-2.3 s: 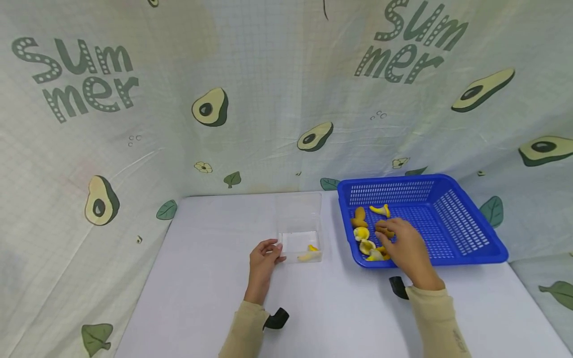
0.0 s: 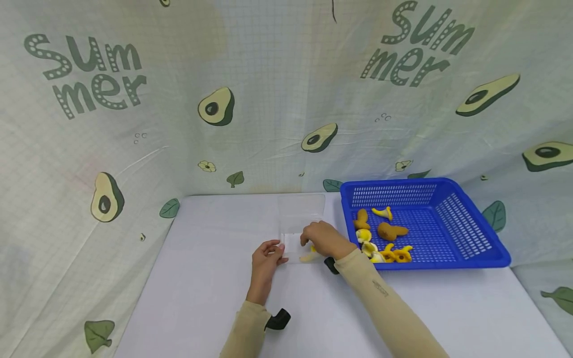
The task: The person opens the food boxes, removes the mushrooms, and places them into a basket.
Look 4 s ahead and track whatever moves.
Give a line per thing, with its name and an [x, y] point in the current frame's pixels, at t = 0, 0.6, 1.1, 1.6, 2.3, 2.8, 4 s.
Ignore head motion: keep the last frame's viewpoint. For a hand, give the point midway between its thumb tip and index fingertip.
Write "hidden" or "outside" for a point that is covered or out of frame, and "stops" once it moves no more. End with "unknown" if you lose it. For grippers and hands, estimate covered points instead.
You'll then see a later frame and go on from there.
yellow long-stemmed chanterelle mushroom: [310, 256] [309, 255] [304, 252] [303, 243] [319, 235] [344, 236] [376, 233]
right hand: [310, 247] [310, 249] [308, 250] [308, 245] [329, 238] [357, 240] [397, 239]

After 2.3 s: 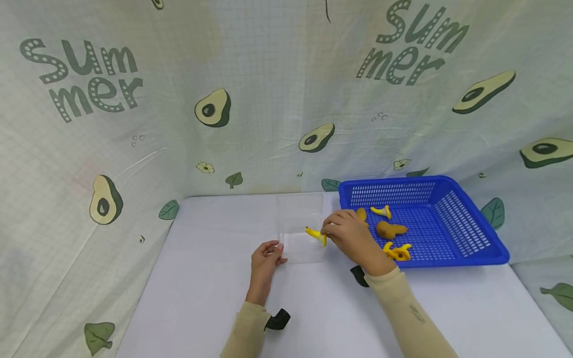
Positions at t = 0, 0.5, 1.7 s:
yellow long-stemmed chanterelle mushroom: [317, 235] [342, 236] [375, 232]
right hand: [327, 237] [355, 239] [395, 238]

